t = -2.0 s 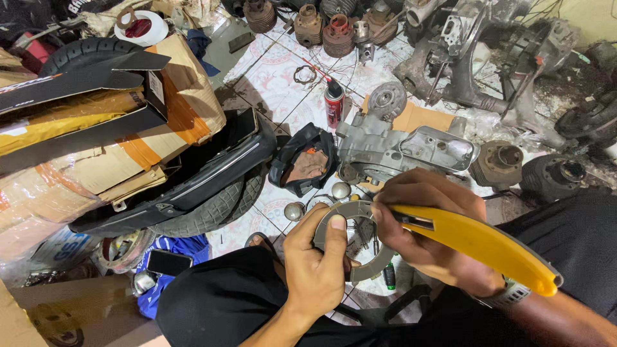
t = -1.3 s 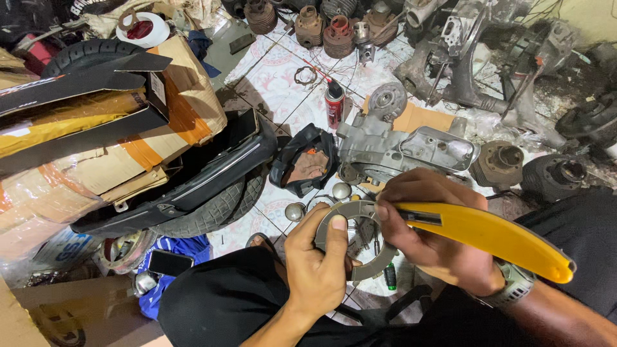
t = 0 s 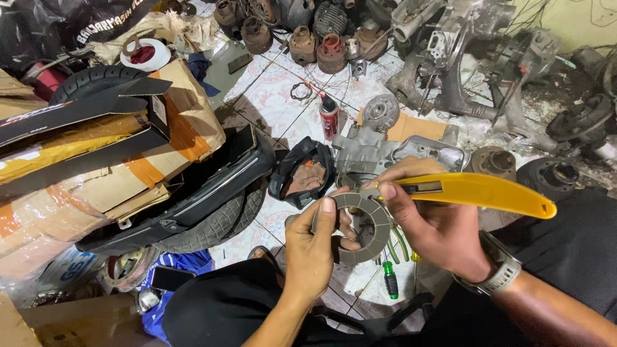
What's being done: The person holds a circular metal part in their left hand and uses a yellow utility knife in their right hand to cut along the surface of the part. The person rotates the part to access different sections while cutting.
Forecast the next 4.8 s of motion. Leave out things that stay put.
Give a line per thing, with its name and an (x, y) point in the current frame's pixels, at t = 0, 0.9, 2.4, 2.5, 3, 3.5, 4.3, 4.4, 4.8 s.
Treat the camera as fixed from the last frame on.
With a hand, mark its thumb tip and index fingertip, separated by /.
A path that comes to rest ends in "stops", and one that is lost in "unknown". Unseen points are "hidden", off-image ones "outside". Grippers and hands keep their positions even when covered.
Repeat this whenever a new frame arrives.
grooved metal clutch ring: (351, 228) (342, 227) (340, 230) (340, 231) (339, 232) stops
yellow utility knife: (467, 190) (456, 189) (437, 197) (442, 195) (440, 203) (445, 209) (444, 221) (447, 222) (451, 218)
left hand: (329, 200)/(350, 192) (315, 210)/(323, 214) (319, 210)/(324, 215) (318, 212)/(323, 215) (319, 211)/(324, 214) (315, 212)/(319, 218) stops
right hand: (386, 189)/(384, 181) (378, 192)/(381, 187) (362, 208)/(373, 203) (366, 204)/(375, 198) (363, 207)/(374, 203) (365, 209)/(374, 195) stops

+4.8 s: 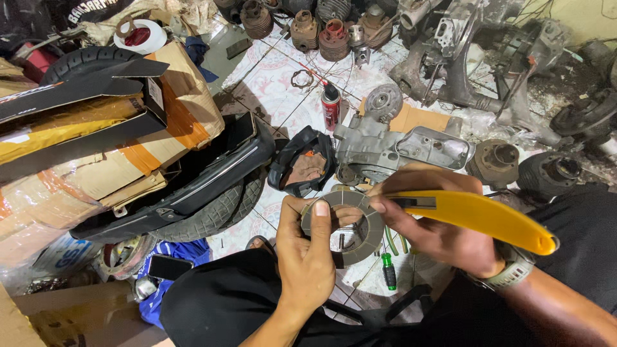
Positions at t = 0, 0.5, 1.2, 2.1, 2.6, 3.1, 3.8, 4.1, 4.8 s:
grooved metal clutch ring: (343, 227) (341, 228) (345, 224) (360, 219) (358, 228) (361, 233) (357, 231) (356, 233) (358, 241)
yellow utility knife: (468, 213) (464, 214) (485, 162) (435, 193) (433, 220) (433, 211) (493, 176) (480, 173) (449, 172)
left hand: (321, 204)/(327, 211) (319, 204)/(328, 206) (318, 202)/(325, 212) (333, 205)/(346, 199) (303, 187)/(342, 203) (353, 206)/(353, 204) (324, 200)/(339, 229) (328, 200)/(341, 222) (339, 204)/(362, 219)
right hand: (376, 206)/(384, 191) (373, 206)/(383, 193) (403, 181)/(398, 180) (373, 181)/(373, 163) (363, 196)/(364, 187) (368, 197)/(366, 182) (428, 164)/(416, 142) (409, 186)/(401, 168) (393, 203)/(387, 194)

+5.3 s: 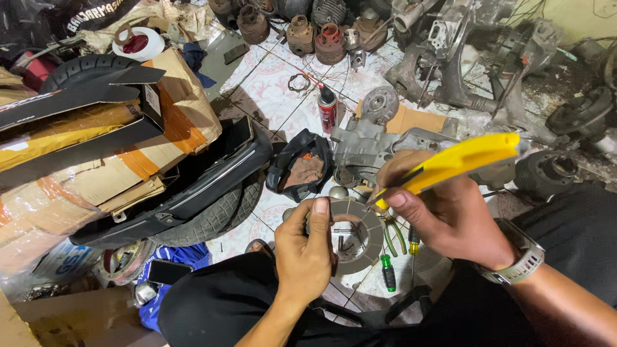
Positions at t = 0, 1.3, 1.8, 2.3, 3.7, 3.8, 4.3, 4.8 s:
yellow utility knife: (443, 166) (446, 159) (439, 168) (433, 176) (440, 203) (435, 204) stops
left hand: (323, 201)/(343, 210) (317, 207)/(331, 201) (320, 208)/(334, 202) stops
right hand: (391, 195)/(386, 185) (388, 185)/(384, 180) (383, 197)/(384, 189) (377, 205)/(380, 195) (377, 219)/(384, 194) (371, 220)/(372, 197) (370, 222)/(372, 201) (372, 220)/(370, 205)

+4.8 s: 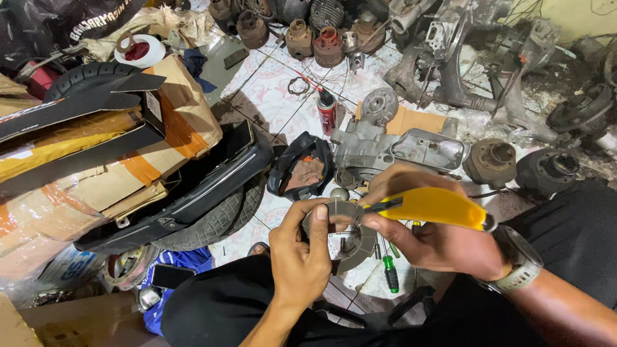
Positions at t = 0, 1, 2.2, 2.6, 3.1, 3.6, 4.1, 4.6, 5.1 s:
grooved metal clutch ring: (339, 237) (339, 237) (341, 238) (338, 235) (333, 229) (346, 227) (355, 242) (349, 233) (346, 234)
yellow utility knife: (426, 205) (428, 211) (436, 185) (463, 179) (447, 195) (419, 216) (417, 218) (471, 203) (437, 251)
left hand: (323, 209)/(333, 208) (323, 209)/(332, 206) (325, 209)/(336, 207) (320, 207)/(328, 206) (308, 206)/(322, 186) (343, 215)/(333, 200) (304, 191)/(342, 211) (329, 208)/(340, 227) (327, 211)/(336, 230)
right hand: (368, 221)/(367, 206) (368, 223)/(372, 205) (378, 207)/(380, 191) (398, 201)/(393, 181) (398, 182)/(385, 171) (360, 209)/(361, 212) (360, 220)/(366, 223) (406, 180)/(398, 162) (374, 225)/(366, 205)

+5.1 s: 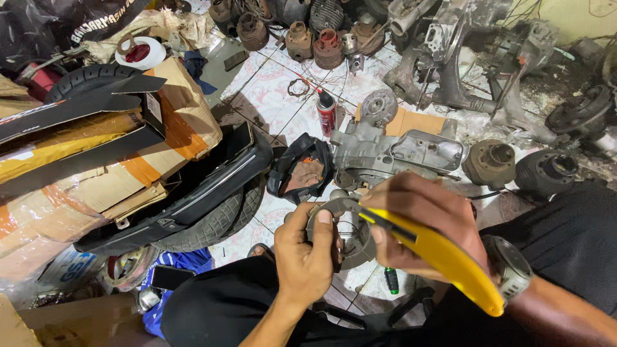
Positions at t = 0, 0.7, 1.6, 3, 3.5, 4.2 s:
yellow utility knife: (434, 250) (411, 261) (401, 265) (388, 287) (411, 264) (438, 220)
left hand: (326, 211)/(335, 230) (327, 213)/(335, 221) (323, 213)/(335, 220) (320, 214)/(332, 225) (319, 213)/(330, 229) (292, 203)/(325, 233)
right hand: (372, 225)/(364, 205) (361, 230)/(355, 207) (358, 229)/(351, 209) (347, 251)/(346, 222) (361, 229)/(374, 203) (391, 197)/(386, 165)

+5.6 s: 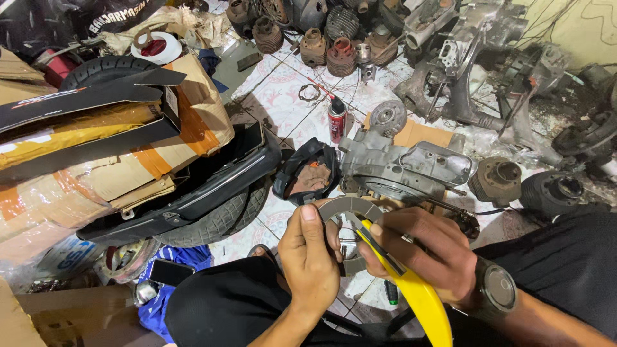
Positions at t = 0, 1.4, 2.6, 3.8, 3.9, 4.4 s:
grooved metal clutch ring: (352, 236) (353, 237) (360, 240) (367, 251) stops
yellow utility knife: (410, 283) (448, 237) (495, 209) (461, 182) (460, 180) (442, 178)
left hand: (307, 211)/(337, 212) (341, 213)/(339, 209) (336, 213)/(352, 208) (353, 218)/(360, 215) (354, 220)/(360, 214) (360, 219)/(364, 215)
right hand: (362, 248)/(376, 235) (416, 212)/(426, 185) (423, 192)/(414, 175) (415, 212)/(399, 204) (417, 212)/(397, 205) (401, 220)/(399, 164)

